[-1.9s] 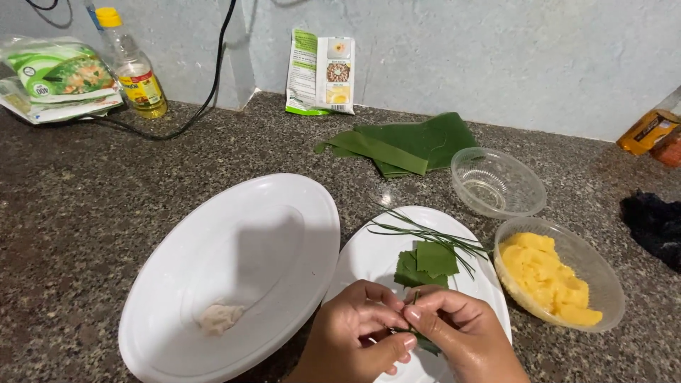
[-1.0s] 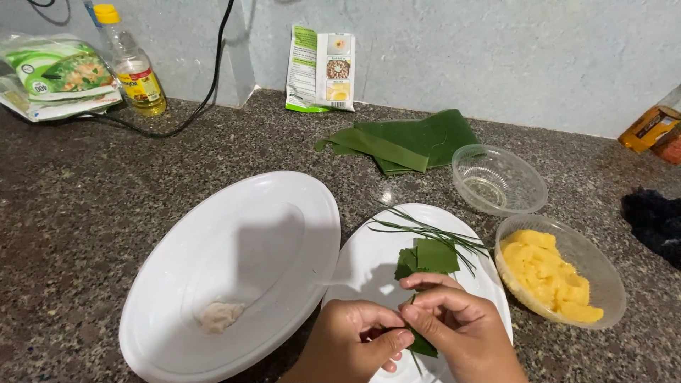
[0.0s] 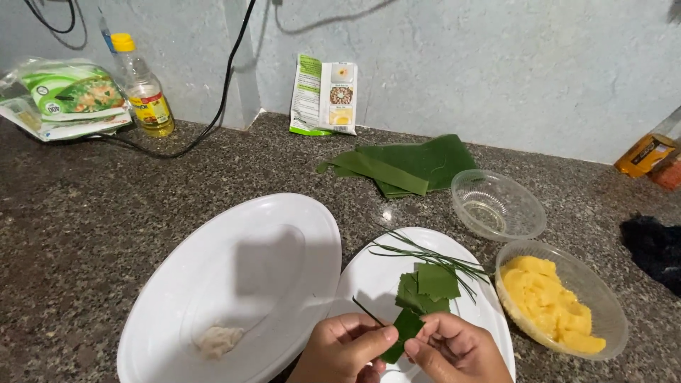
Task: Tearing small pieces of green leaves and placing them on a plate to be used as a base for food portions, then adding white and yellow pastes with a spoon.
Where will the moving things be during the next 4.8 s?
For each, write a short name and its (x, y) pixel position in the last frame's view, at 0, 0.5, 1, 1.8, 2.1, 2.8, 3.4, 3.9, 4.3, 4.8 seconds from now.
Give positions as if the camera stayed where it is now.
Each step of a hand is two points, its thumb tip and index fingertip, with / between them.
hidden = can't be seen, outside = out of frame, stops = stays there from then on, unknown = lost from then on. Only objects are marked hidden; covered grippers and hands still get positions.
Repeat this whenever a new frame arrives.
small banana leaf parcel with tie: (402, 334) (409, 328) (399, 324) (409, 325) (390, 318) (401, 335) (398, 341) (399, 355) (405, 358) (406, 366)
left hand: (394, 328)/(392, 339) (391, 326)/(396, 324) (389, 321)/(395, 325) (396, 327)/(395, 322) (381, 315)/(384, 319) (390, 329)/(390, 324) (394, 332)/(394, 330) (394, 338)/(400, 339) (399, 343)/(404, 342) (400, 342)/(395, 352)
right hand: (408, 344)/(415, 340) (419, 340)/(410, 327) (409, 335)/(400, 331) (405, 336)/(406, 331) (435, 310)/(420, 299) (387, 373)/(385, 365) (412, 338)/(406, 329) (405, 348)/(409, 332) (407, 344)/(407, 315) (402, 349)/(406, 306)

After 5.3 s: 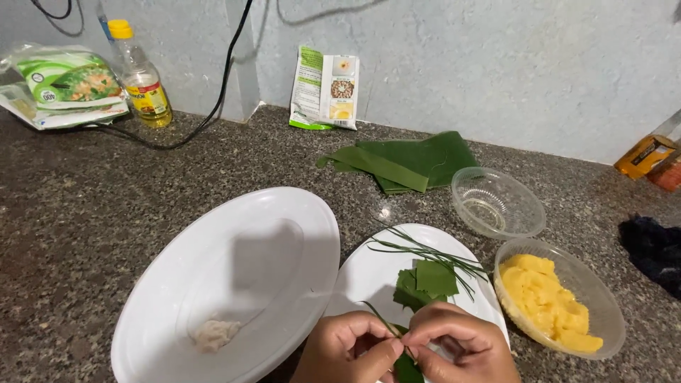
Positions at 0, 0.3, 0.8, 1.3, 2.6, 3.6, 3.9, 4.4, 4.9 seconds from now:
small banana leaf parcel with tie: (406, 365) (407, 363) (407, 372) (403, 375) (423, 372) (391, 321) (391, 323) (386, 315) (394, 321)
left hand: (400, 344)/(400, 351) (397, 345)/(400, 355) (398, 356)/(404, 360) (401, 352)/(405, 358) (400, 361)/(404, 363) (374, 314)/(373, 319) (373, 316)/(375, 320) (363, 301)/(363, 307) (371, 313)/(372, 318)
right hand: (411, 349)/(405, 337) (417, 352)/(405, 340) (407, 363)/(406, 355) (404, 363)/(401, 338) (419, 355)/(408, 362) (423, 343)/(424, 327) (395, 343)/(396, 340) (389, 347)/(392, 369) (403, 342)/(402, 326)

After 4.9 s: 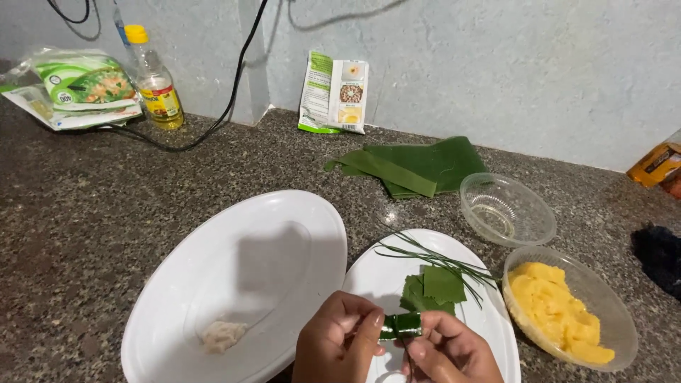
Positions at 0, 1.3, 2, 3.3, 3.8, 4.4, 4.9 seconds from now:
left hand: (378, 317)/(379, 323) (389, 326)/(394, 337) (381, 315)/(383, 326) (399, 339)/(397, 341) (396, 340)/(391, 345) (392, 326)/(402, 332) (389, 320)/(400, 324)
right hand: (409, 347)/(408, 331) (399, 343)/(403, 351) (395, 353)/(406, 356) (411, 341)/(416, 344) (410, 339)/(412, 339) (432, 322)/(424, 326) (433, 321)/(417, 315)

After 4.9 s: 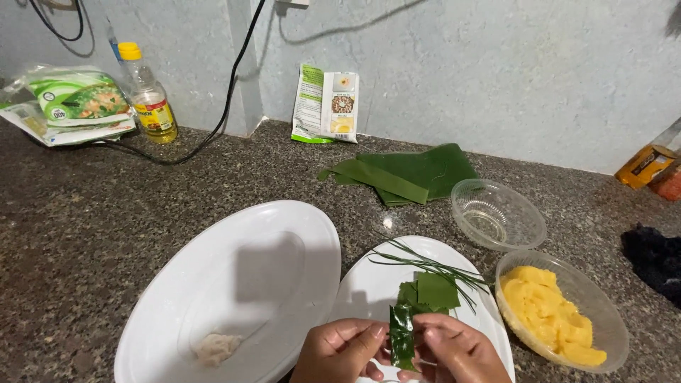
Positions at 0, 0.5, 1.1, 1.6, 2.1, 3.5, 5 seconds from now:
small banana leaf parcel with tie: (401, 337) (400, 346) (361, 293) (280, 218) (278, 267) (289, 247) (289, 247)
small banana leaf square: (437, 290) (437, 290) (437, 290) (437, 290) (437, 290) (435, 298) (357, 329)
left hand: (382, 330)/(393, 334) (394, 349)/(397, 356) (352, 307)/(354, 304) (275, 225)/(275, 227) (272, 269)/(271, 262) (390, 377)/(378, 349) (341, 319)/(347, 294)
right hand: (427, 330)/(411, 324) (413, 341)/(409, 340) (442, 321)/(437, 320) (452, 305)/(444, 319) (465, 307)/(462, 320) (426, 314)/(433, 295) (427, 382)/(420, 348)

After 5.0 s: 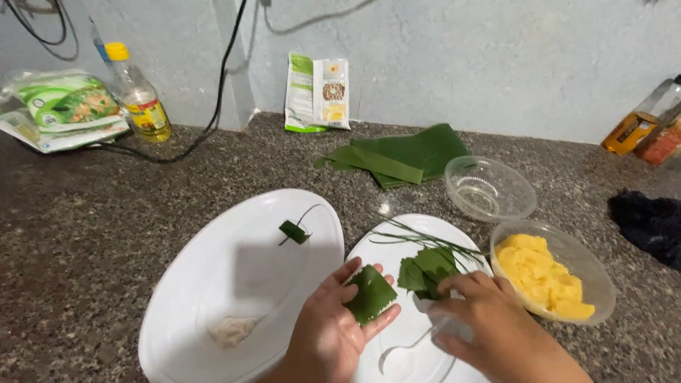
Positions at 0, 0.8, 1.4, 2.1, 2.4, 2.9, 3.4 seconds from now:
small banana leaf square: (369, 295) (339, 273) (363, 284) (368, 285) (365, 283) (378, 289) (378, 289)
white plastic spoon: (400, 361) (461, 262) (476, 207) (490, 154) (402, 269) (394, 291) (390, 290)
left hand: (354, 286)/(357, 264) (325, 259)/(335, 253) (343, 272)/(359, 274) (374, 271)/(369, 282) (368, 271)/(362, 275) (356, 275)/(377, 267) (363, 277)/(378, 269)
right hand: (436, 341)/(428, 311) (495, 270)/(478, 266) (516, 185)/(497, 185) (520, 165)/(519, 159) (439, 278)/(439, 278) (428, 287)/(439, 295) (419, 290)/(425, 292)

